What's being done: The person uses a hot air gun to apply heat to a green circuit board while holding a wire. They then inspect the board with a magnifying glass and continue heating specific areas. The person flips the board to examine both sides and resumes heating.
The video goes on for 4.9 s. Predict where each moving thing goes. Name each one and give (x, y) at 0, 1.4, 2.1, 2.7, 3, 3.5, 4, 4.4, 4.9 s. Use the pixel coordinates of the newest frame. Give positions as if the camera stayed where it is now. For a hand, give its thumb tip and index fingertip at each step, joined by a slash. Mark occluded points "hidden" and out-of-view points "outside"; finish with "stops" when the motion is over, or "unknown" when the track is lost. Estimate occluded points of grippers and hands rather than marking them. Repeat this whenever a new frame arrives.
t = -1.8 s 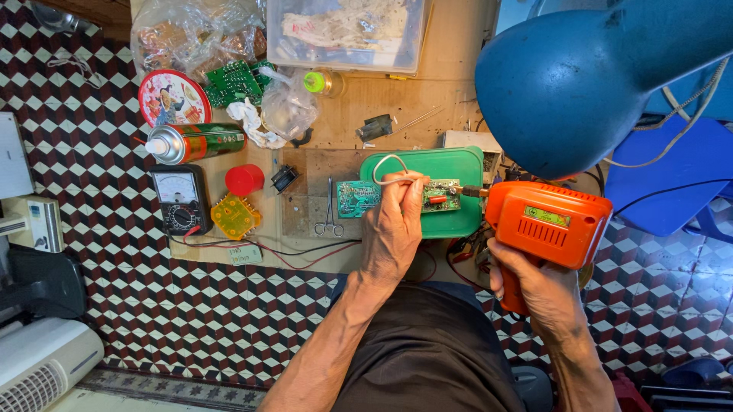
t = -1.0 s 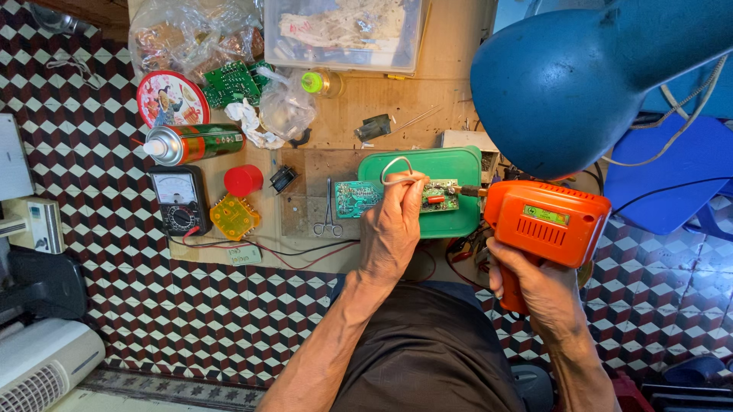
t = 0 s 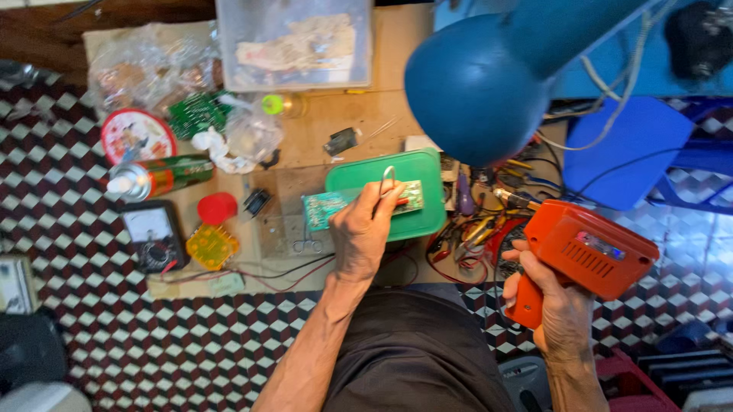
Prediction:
orange soldering gun: (586, 252) (571, 285) (552, 270) (568, 292) stops
long green and orange circuit board: (350, 206) (350, 206) (350, 206) (350, 206) (368, 202) (384, 199) (416, 184) (354, 170) (332, 182)
looped white wire: (388, 175) (403, 150) (400, 149) (363, 105) (349, 101) (375, 125) (396, 145) (411, 160) (411, 160)
left hand: (398, 190)/(391, 188) (422, 181)/(423, 170) (429, 181)/(423, 174) (375, 155)/(365, 152) (320, 155)/(316, 148) (289, 199)/(285, 192) (388, 222)/(378, 182) (353, 193)/(359, 176) (342, 202)/(343, 174)
right hand: (526, 256)/(520, 242) (558, 279)/(530, 274) (528, 274)/(521, 273) (569, 267)/(567, 257) (411, 225)/(421, 174) (427, 239)/(437, 202) (459, 257)/(496, 217) outside outside

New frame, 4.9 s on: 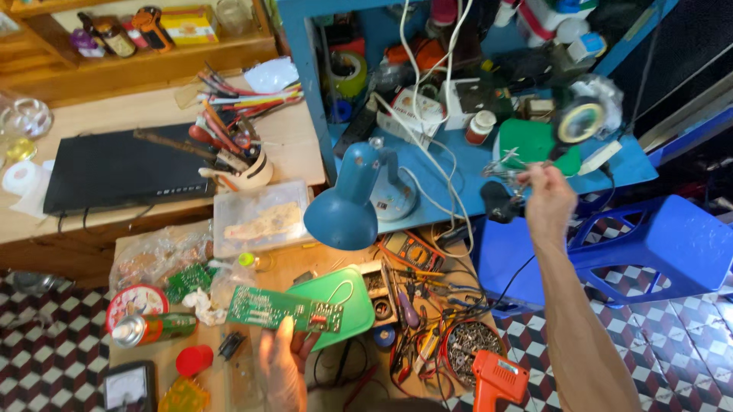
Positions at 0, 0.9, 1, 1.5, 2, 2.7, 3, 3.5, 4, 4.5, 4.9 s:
long green and orange circuit board: (285, 311) (312, 284) (317, 279) (323, 277) (320, 286) (320, 290) (319, 288) (316, 290) (315, 290) (308, 293) (304, 297)
magnifying glass on a clip stand: (550, 162) (405, 344) (375, 366) (363, 369) (377, 321) (373, 319) (374, 318) (374, 318) (372, 318) (367, 314) (365, 312)
left hand: (288, 319)/(290, 302) (301, 292)/(307, 285) (306, 292)/(313, 289) (308, 292)/(315, 289) (310, 296)/(315, 288) (312, 298)/(319, 291) (311, 297)/(317, 286) (310, 297)/(316, 287) (310, 297)/(316, 287) (308, 296)/(312, 286) (306, 293)/(308, 284)
right hand: (535, 168)/(528, 170) (412, 360)/(399, 355) (382, 377)/(371, 378) (367, 381)/(353, 356) (378, 336)/(371, 316) (372, 333)/(366, 310) (373, 331)/(368, 309) (372, 331)/(369, 309) (371, 329)/(369, 307) (368, 325)/(365, 302) (366, 322)/(362, 297)

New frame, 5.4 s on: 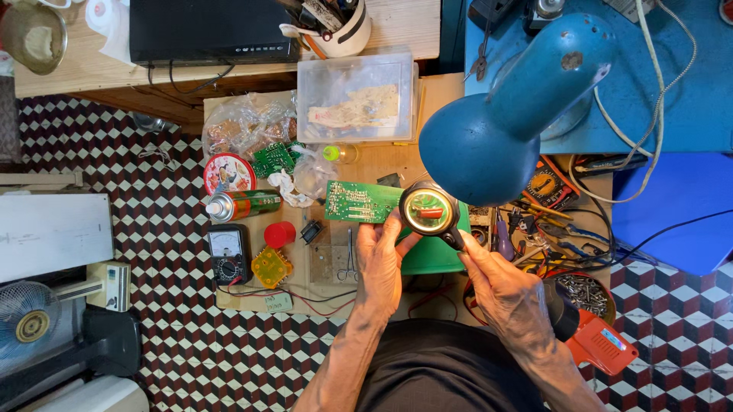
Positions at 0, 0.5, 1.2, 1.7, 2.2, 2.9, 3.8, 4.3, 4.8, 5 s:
long green and orange circuit board: (386, 204) (383, 206) (375, 205) (370, 206) (369, 206) (371, 204) (372, 203) (372, 202) (380, 197) (379, 198)
left hand: (395, 213)/(398, 202) (391, 214)/(395, 203) (383, 213)/(384, 202) (378, 215)/(377, 206) (378, 215)/(378, 207) (380, 213)/(382, 204) (381, 212)/(380, 203) (380, 214)/(383, 206) (387, 208)/(392, 201) (387, 211)/(391, 199)
right hand: (462, 264)/(461, 233) (460, 263)/(459, 231) (455, 261)/(450, 227) (452, 263)/(447, 228) (452, 262)/(447, 227) (455, 260)/(452, 228) (454, 260)/(450, 225) (455, 260)/(450, 225) (459, 255)/(454, 222) (459, 254)/(455, 221)

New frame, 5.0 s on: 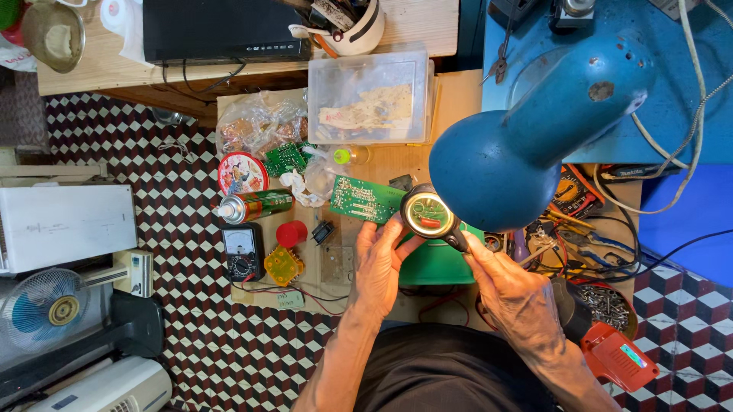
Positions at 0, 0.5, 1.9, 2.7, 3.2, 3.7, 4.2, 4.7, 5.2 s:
long green and orange circuit board: (389, 204) (386, 204) (385, 212) (383, 218) (404, 238) (399, 239) (408, 230) (408, 222) (410, 221)
magnifying glass on a clip stand: (464, 248) (466, 249) (465, 257) outside outside hidden hidden hidden hidden
left hand: (396, 218)/(402, 205) (396, 219)/(401, 207) (392, 229)/(398, 219) (395, 229)/(391, 212) (408, 254)/(410, 243) (405, 251)/(409, 241) (413, 241)/(417, 230) (414, 234)/(419, 220) (418, 233)/(421, 222)
right hand: (470, 264)/(466, 231) (471, 267)/(468, 234) (467, 273)/(465, 241) outside outside outside (500, 245)/(491, 232) (471, 227)/(463, 218) (471, 223)/(462, 214)

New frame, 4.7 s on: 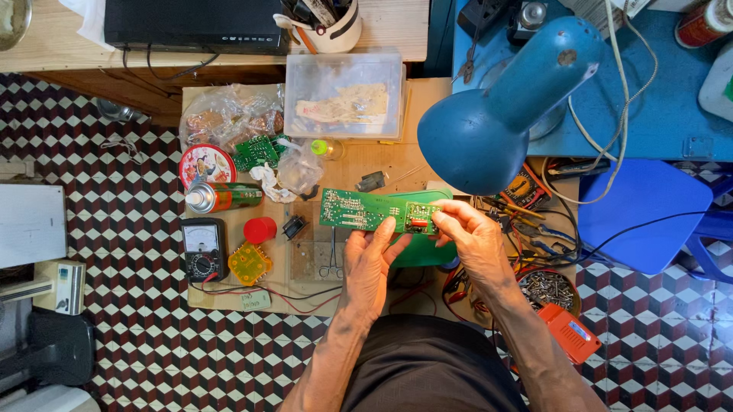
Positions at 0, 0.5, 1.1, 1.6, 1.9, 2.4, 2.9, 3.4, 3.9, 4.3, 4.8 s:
long green and orange circuit board: (380, 213) (382, 213) (385, 215) (386, 218) (384, 228) (382, 238) (381, 242) (385, 236) (390, 226) stops
left hand: (387, 223)/(390, 211) (390, 222)/(392, 213) (391, 225)/(395, 217) (392, 228)/(397, 219) (394, 238)/(397, 222) (391, 246)/(383, 209) (390, 254)/(381, 210) (391, 245)/(387, 203) (395, 231)/(393, 195) stops
right hand: (438, 216)/(430, 209) (438, 213)/(428, 206) (435, 217)/(430, 210) (438, 218)/(431, 212) (441, 232)/(440, 217) (438, 259)/(439, 246) (434, 267)/(447, 254) (438, 265)/(448, 252) (438, 258)/(449, 242) stops

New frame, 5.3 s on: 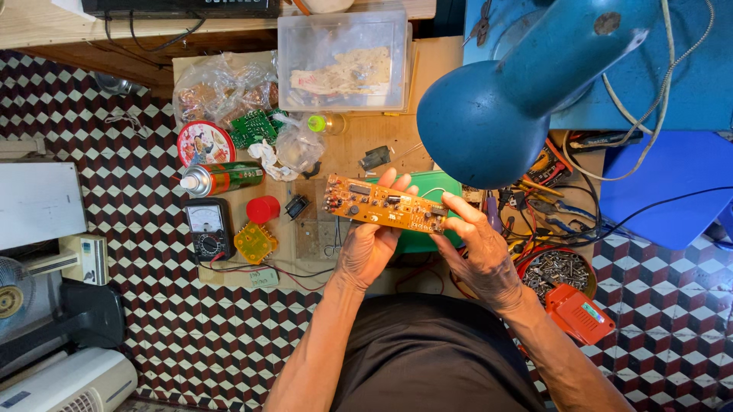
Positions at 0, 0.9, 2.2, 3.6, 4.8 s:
long green and orange circuit board: (386, 206) (396, 194) (422, 147) (417, 149) (413, 150)
left hand: (386, 207)/(392, 173) (396, 197)/(403, 166) (425, 177)/(425, 166) (426, 193)/(433, 174) (426, 194)/(426, 180)
right hand: (434, 238)/(445, 220) (436, 233)/(446, 203) (434, 208)/(461, 173) (430, 211)/(458, 174) (426, 213)/(447, 178)

